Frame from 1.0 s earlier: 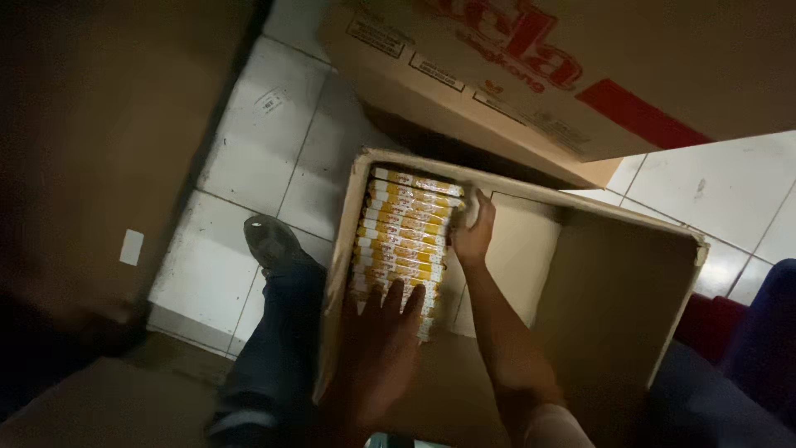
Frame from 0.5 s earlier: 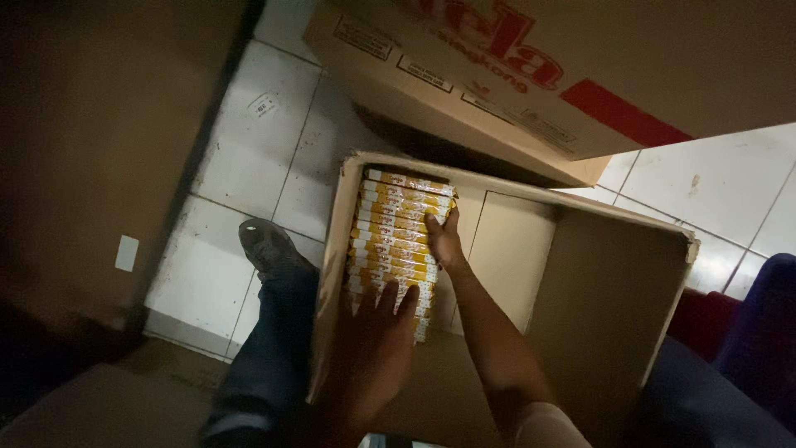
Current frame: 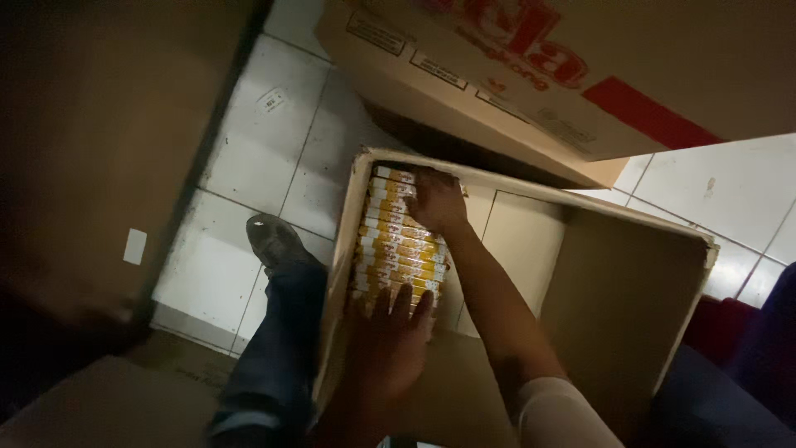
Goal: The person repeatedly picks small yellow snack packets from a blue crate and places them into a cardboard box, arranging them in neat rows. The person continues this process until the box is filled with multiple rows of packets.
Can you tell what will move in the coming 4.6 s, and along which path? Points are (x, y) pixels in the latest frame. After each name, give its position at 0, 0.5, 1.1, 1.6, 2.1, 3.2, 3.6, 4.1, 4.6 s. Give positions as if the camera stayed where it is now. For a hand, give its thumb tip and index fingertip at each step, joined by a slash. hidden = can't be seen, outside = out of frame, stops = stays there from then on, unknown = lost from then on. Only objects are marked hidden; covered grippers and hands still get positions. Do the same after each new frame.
left hand: (420, 330)/(428, 293) (419, 339)/(425, 302) (394, 328)/(404, 297) (489, 397)/(511, 367) outside outside outside outside outside
right hand: (408, 197)/(414, 176) (389, 203)/(398, 172) (452, 230)/(451, 228) outside outside outside outside outside outside

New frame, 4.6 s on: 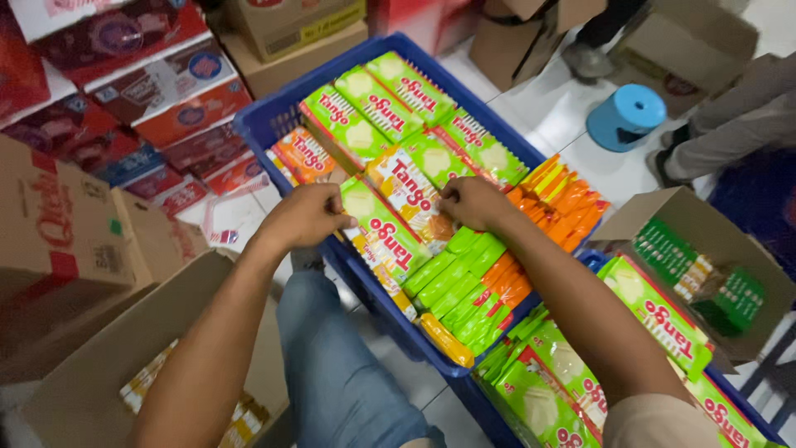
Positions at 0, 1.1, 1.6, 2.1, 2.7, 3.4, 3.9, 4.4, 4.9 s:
yellow and white Tango wafer packet: (412, 194) (42, 411) (95, 382) (124, 376) (138, 368) (134, 367) (133, 367) (144, 363) (143, 362)
left hand: (351, 224)/(338, 216) outside outside outside/(29, 447) outside/(37, 438) outside/(31, 434) outside/(36, 430) outside/(31, 433) outside/(30, 433)
right hand: (440, 204)/(443, 198) (46, 420)/(33, 405) (93, 377)/(98, 373) (124, 368)/(114, 365) (133, 377)/(119, 367) (131, 378)/(115, 371) (124, 377)/(109, 372) (148, 365)/(129, 359) (135, 375)/(124, 364)

